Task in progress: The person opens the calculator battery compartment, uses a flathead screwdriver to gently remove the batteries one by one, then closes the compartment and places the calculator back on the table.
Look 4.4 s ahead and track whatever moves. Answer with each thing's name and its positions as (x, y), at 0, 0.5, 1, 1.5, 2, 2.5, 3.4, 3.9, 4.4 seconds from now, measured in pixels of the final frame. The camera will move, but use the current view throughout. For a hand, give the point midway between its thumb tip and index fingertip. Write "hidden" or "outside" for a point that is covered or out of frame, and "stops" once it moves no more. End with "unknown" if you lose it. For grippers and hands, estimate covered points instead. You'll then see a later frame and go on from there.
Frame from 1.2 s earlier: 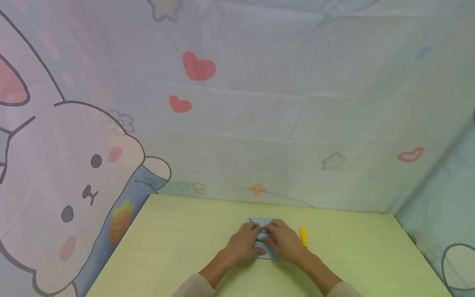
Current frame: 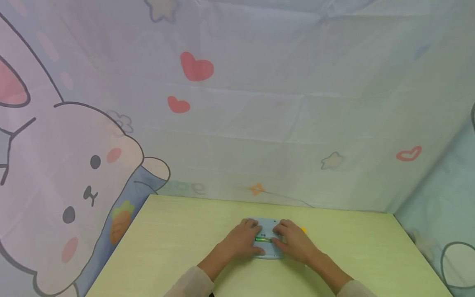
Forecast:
light blue battery cover: (273, 235) (279, 234) (283, 232) (286, 232) (287, 234) (288, 237) (287, 241) stops
right hand: (269, 231) (274, 230) (278, 228) (281, 228) (284, 230) (284, 231) (283, 236) stops

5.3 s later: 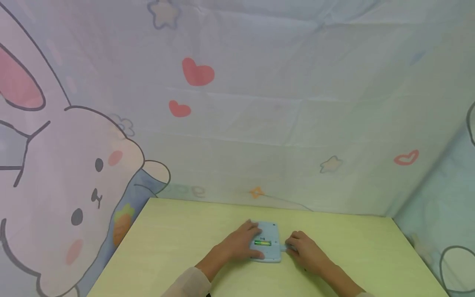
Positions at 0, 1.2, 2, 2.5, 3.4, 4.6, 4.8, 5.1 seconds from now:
yellow-handled screwdriver: (304, 260) (304, 260) (304, 260) (303, 245) (302, 245) (305, 235) stops
right hand: (282, 242) (283, 242) (289, 237) (294, 234) (296, 233) stops

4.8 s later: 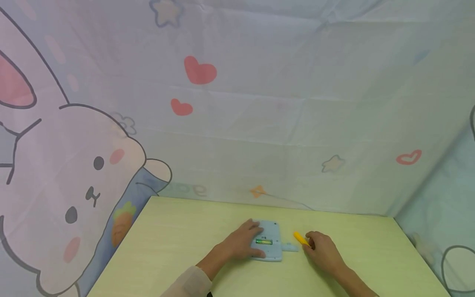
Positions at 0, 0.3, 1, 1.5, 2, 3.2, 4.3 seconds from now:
yellow-handled screwdriver: (305, 243) (305, 243) (308, 241) (305, 237) (302, 235) (298, 232) (291, 228)
right hand: (298, 236) (299, 238) (301, 234) (298, 230) (296, 228) (290, 224) (283, 222)

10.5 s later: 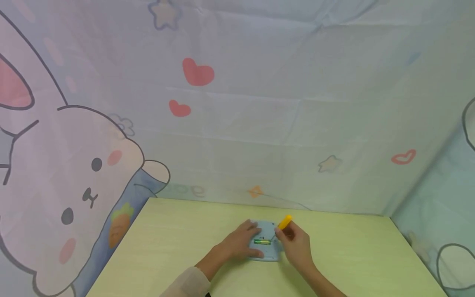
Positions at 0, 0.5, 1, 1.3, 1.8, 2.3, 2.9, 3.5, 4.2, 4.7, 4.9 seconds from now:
yellow-handled screwdriver: (281, 227) (282, 227) (281, 229) (279, 229) (284, 228) (287, 227) (284, 227) (283, 227) (287, 224) (292, 222) (294, 222)
right hand: (273, 223) (274, 223) (272, 224) (271, 224) (275, 223) (278, 222) (276, 223) (275, 222) (279, 219) (285, 219) (286, 218)

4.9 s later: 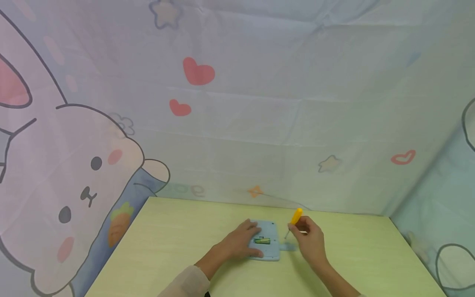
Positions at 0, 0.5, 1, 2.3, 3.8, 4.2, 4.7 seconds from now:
yellow-handled screwdriver: (293, 222) (297, 222) (300, 224) (307, 227) (306, 235) (305, 238) (304, 240)
right hand: (286, 218) (289, 218) (292, 220) (300, 222) (300, 230) (299, 233) (298, 235)

